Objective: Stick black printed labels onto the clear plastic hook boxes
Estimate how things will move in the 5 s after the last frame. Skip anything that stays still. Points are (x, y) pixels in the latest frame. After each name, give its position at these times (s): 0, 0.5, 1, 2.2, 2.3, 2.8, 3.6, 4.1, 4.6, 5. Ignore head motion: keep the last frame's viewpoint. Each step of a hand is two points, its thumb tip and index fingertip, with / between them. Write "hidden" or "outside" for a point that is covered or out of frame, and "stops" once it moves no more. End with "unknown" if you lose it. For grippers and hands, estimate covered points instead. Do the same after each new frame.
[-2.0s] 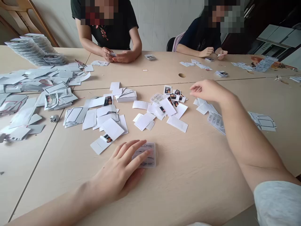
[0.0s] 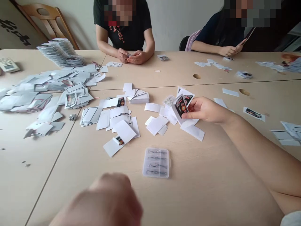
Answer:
black printed label: (181, 107) (159, 129) (157, 137) hidden hidden hidden (164, 123) (161, 134) stops
white label backing sheet: (180, 109) (158, 130) (157, 138) (160, 154) (160, 154) (161, 151) (165, 125) (163, 138) stops
black label on white backing: hidden hidden hidden (156, 137) (155, 136) (152, 132) (152, 121) stops
black label on white backing: (187, 98) (161, 121) (153, 114) stops
right hand: (181, 118)/(179, 114) (166, 135)/(167, 128) (167, 141)/(166, 136) (170, 137)/(168, 141) (170, 136)/(167, 142) (170, 134)/(167, 140) (172, 123)/(173, 120) (169, 132)/(169, 128) (167, 142)/(161, 131) (167, 146)/(161, 126)

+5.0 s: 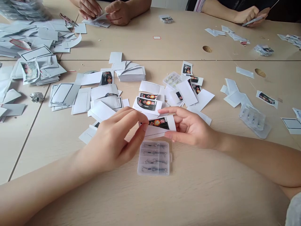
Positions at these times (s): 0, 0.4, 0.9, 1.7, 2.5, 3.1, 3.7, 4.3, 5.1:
black printed label: (159, 123) (159, 126) (160, 127) (158, 129) (153, 127) (154, 126) (160, 132) (155, 127) (156, 123)
white label backing sheet: (160, 128) (160, 132) (161, 133) (161, 133) (156, 136) (156, 136) (161, 141) (157, 139) (156, 138)
left hand: (141, 127)/(146, 128) (143, 133)/(145, 131) (141, 140)/(153, 139) (149, 140)/(157, 135) (146, 130)/(149, 133) (143, 135)/(149, 132) (143, 139)/(158, 135) (143, 132)/(149, 132) (147, 125)/(148, 129)
right hand: (166, 137)/(158, 113) (168, 138)/(159, 117) (169, 137)/(159, 117) (165, 141)/(155, 118) (165, 142)/(155, 119) (166, 147)/(164, 124) (169, 128)/(178, 138) (170, 136)/(171, 144) (170, 136)/(163, 142)

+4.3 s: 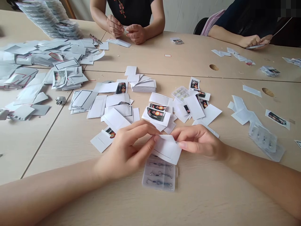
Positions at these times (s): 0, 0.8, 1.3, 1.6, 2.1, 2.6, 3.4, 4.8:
black printed label: (166, 137) (166, 133) (166, 134) (165, 132) (163, 129) (156, 123) (151, 120) (172, 151)
white label backing sheet: (167, 149) (166, 148) (165, 149) (165, 149) (164, 148) (163, 147) (162, 145) (148, 102)
left hand: (153, 141)/(159, 141) (158, 134)/(159, 138) (159, 134)/(159, 139) (159, 133)/(158, 139) (158, 132)/(157, 137) (154, 124)/(152, 129) (150, 118)/(148, 126) (161, 160)/(171, 160)
right hand: (180, 148)/(181, 156) (180, 148)/(173, 153) (180, 150)/(172, 154) (179, 149)/(173, 156) (178, 149)/(171, 155) (178, 150)/(170, 155) (176, 149)/(171, 156) (155, 96)/(166, 99)

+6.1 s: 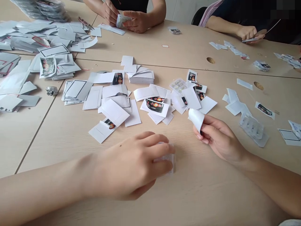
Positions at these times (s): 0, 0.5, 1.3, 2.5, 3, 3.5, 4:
clear plastic hook box: (164, 160) (177, 169) stops
black printed label: (197, 121) (189, 130) (181, 154) (182, 161) (177, 159) (175, 157) (175, 156)
left hand: (155, 167)/(168, 170) (166, 179)/(181, 161) (176, 160)/(165, 168) (169, 160)/(161, 175) (165, 155)/(159, 168) (162, 153)/(158, 163) (164, 149)/(157, 164)
right hand: (196, 125)/(198, 132) (189, 133)/(192, 137) (186, 161)/(197, 162) (192, 165)/(204, 178) (188, 163)/(205, 174) (186, 156)/(201, 171) (185, 157)/(201, 171)

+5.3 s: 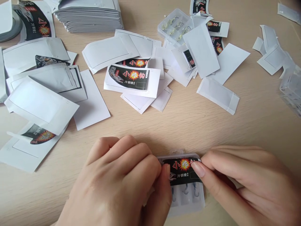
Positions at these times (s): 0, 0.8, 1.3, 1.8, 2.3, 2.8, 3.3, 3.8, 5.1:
left hand: (159, 164)/(152, 196) (163, 166)/(151, 195) (157, 166)/(142, 194) (158, 165)/(141, 152) unknown
right hand: (197, 169)/(223, 193) (198, 165)/(225, 194) (196, 165)/(226, 190) (195, 164)/(195, 160) unknown

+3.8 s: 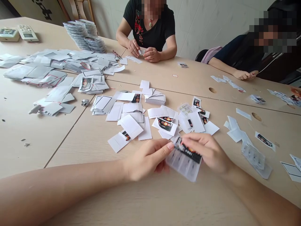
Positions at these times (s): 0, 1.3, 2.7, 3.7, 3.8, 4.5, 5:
clear plastic hook box: (184, 159) (174, 68) hidden hidden hidden hidden hidden
black printed label: (188, 151) (174, 67) hidden hidden hidden hidden hidden
black label on white backing: (165, 126) (165, 126) (166, 124) (180, 143) (179, 142) (175, 143) (173, 142)
clear plastic hook box: (253, 155) hidden (183, 166) stops
left hand: (176, 144)/(176, 159) (170, 164)/(177, 166) (172, 178)/(181, 179) (165, 146)/(170, 146) (164, 144)/(168, 144) (165, 140)/(166, 143) (167, 132)/(162, 137)

